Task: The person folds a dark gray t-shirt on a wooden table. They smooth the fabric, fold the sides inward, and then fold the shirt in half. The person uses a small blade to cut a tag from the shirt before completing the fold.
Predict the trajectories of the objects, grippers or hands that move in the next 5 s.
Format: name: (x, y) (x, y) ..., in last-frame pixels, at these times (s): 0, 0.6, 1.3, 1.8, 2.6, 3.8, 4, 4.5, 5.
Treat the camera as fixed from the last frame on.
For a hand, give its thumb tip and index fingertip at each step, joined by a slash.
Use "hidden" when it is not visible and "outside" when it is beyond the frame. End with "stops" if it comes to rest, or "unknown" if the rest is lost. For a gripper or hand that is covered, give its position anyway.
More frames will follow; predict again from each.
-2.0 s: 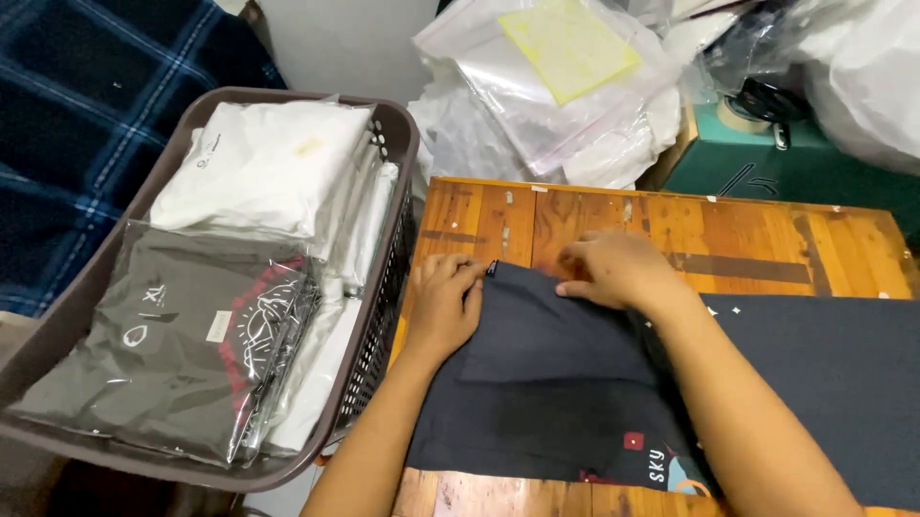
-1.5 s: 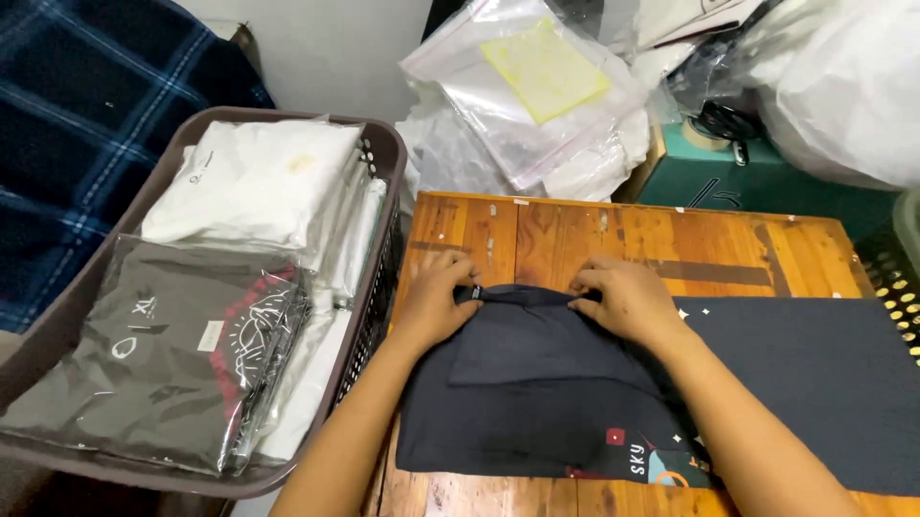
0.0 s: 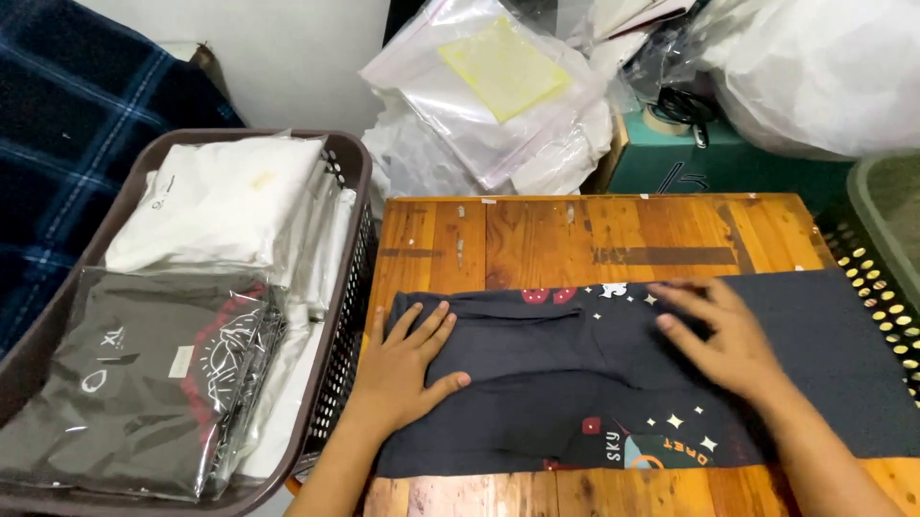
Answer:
dark gray printed t-shirt: (647, 376) (635, 374) (640, 386) (630, 384) (670, 397) (580, 377) (537, 385) (522, 388) (610, 428)
left hand: (469, 376)/(453, 315) (466, 337)/(458, 302) (449, 350)/(445, 305) (444, 351)/(445, 304) (442, 350)/(443, 304) (430, 353)/(436, 316) (422, 351)/(431, 316) (440, 328)/(427, 327) (671, 313)/(693, 311)
right hand: (667, 325)/(656, 294) (892, 359)/(871, 385) (893, 364)/(899, 376) (909, 353)/(865, 371) outside (467, 387)/(467, 357) (393, 435)/(400, 379) (623, 362)/(639, 324) (715, 375)/(690, 297)

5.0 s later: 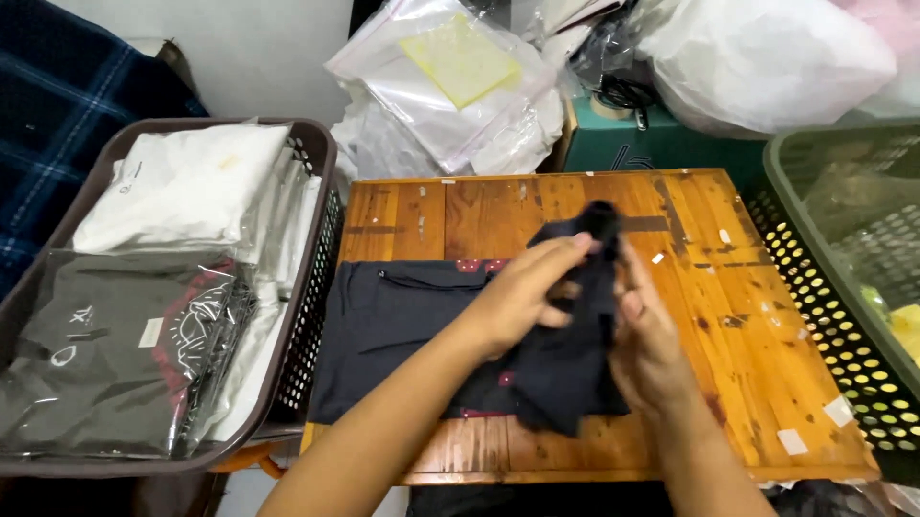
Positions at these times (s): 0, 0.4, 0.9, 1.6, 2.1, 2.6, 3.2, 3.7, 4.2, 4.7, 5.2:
dark gray printed t-shirt: (539, 352) (622, 330) (590, 342) (590, 341) (581, 332) (584, 348) (538, 343) (548, 352) (543, 341) (526, 338) (518, 349)
left hand: (578, 241)/(606, 248) (610, 290)/(606, 262) (576, 344)/(576, 299) (578, 358)/(577, 311) (587, 339)/(566, 312) (591, 295)/(578, 297) (660, 325)/(629, 279) (555, 279)/(551, 251) (412, 288)/(404, 282) (388, 299)/(373, 269) (380, 337)/(364, 294)
right hand: (621, 296)/(609, 241) (910, 291)/(906, 277) (823, 301)/(852, 257) (723, 258)/(703, 229) (717, 317)/(721, 290) (702, 335)/(710, 297) (662, 294)/(667, 260) (707, 285)/(704, 267) (564, 285)/(564, 269) (539, 296)/(538, 260) (527, 335)/(518, 299)

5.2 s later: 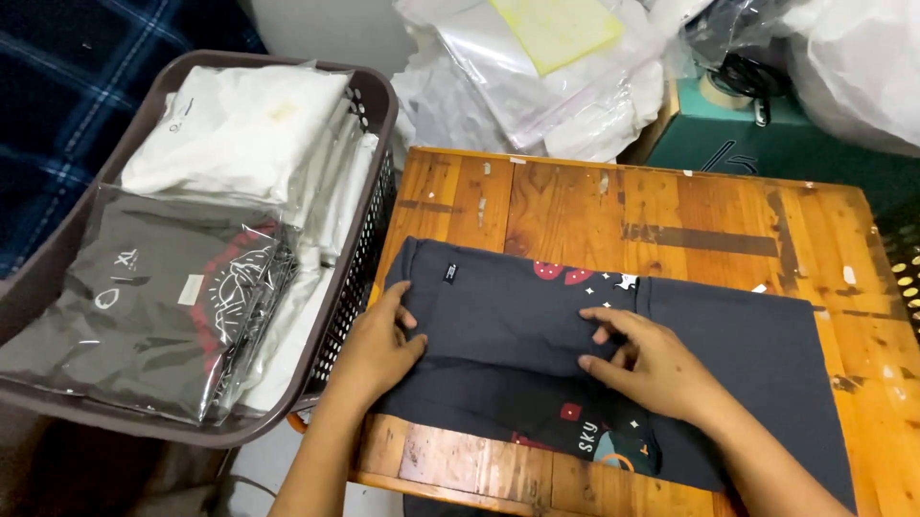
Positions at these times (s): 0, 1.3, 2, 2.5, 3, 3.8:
dark gray printed t-shirt: (575, 376) (625, 381) (657, 434) (597, 392) (594, 397) (612, 409)
left hand: (421, 336)/(409, 284) (446, 339)/(424, 282) (586, 334)/(626, 340) (542, 333)/(540, 302) (511, 403)/(485, 308) (580, 495)/(579, 491)
right hand: (588, 362)/(582, 316) (835, 406)/(824, 391) (723, 399)/(728, 368) (679, 407)/(691, 363) (642, 416)/(669, 361) outside/(631, 493)

